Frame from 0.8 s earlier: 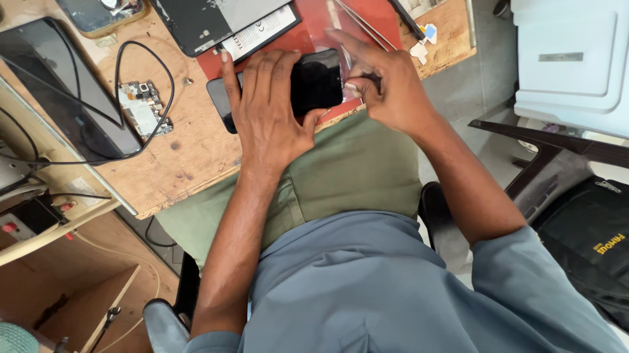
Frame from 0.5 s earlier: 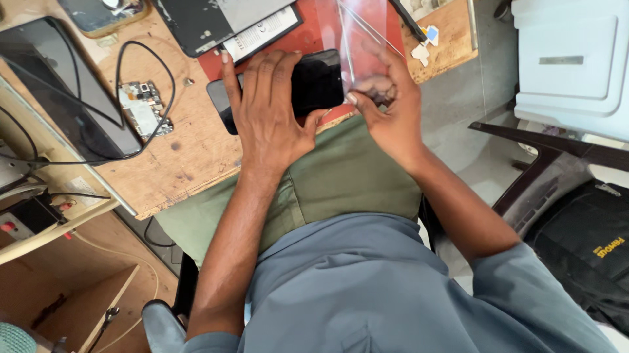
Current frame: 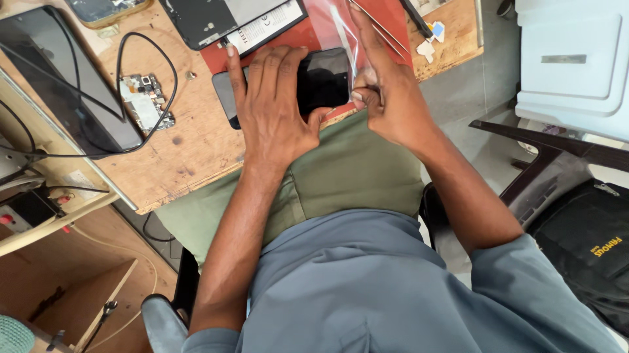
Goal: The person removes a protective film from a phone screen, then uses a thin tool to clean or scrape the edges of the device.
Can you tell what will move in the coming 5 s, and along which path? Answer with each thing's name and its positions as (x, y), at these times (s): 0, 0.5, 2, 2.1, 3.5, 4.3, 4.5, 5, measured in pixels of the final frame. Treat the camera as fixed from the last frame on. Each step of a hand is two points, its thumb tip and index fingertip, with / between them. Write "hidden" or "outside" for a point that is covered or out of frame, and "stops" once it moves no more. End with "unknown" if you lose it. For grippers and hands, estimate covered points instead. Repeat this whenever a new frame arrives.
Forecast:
black smartphone: (302, 82) (302, 82) (303, 85) (303, 87) (231, 97) (231, 113) (230, 129) (242, 109)
clear plastic film: (340, 44) (356, 45) (340, 51) (341, 54) (250, 105) (248, 117) (245, 105) (262, 112)
left hand: (332, 104)/(298, 50) (336, 106)/(300, 51) (332, 110)/(301, 54) (332, 111)/(300, 55) (198, 119)/(189, 112) (224, 110)/(210, 108) (208, 115)/(200, 111) (284, 94)/(270, 82)
right hand: (376, 97)/(365, 13) (356, 94)/(392, 29) (368, 111)/(365, 37) (365, 115)/(365, 43) (325, 76)/(296, 69) (307, 99)/(302, 96) (281, 112)/(275, 105) (329, 73)/(319, 68)

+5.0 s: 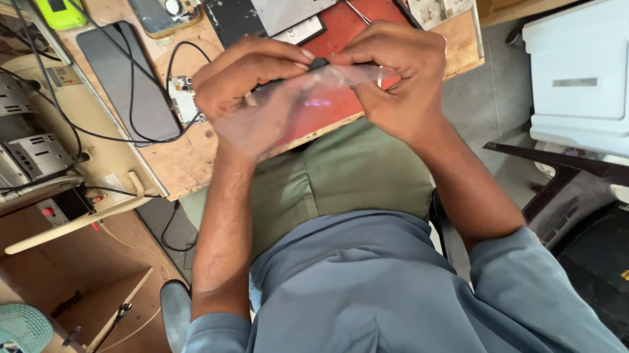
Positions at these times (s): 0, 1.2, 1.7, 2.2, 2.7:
black smartphone: (276, 85) (287, 85) (291, 89) (301, 85) (307, 81)
clear plastic film: (290, 98) (301, 68) (302, 98) (311, 103) (317, 101)
left hand: (310, 75)/(300, 64) (315, 64)/(313, 57) (309, 83)/(289, 83) (295, 84)/(290, 86) (303, 87)/(301, 80)
right hand: (348, 68)/(340, 61) (326, 73)/(331, 61) (334, 77)/(338, 72) (349, 81)/(340, 77) (341, 81)/(342, 78)

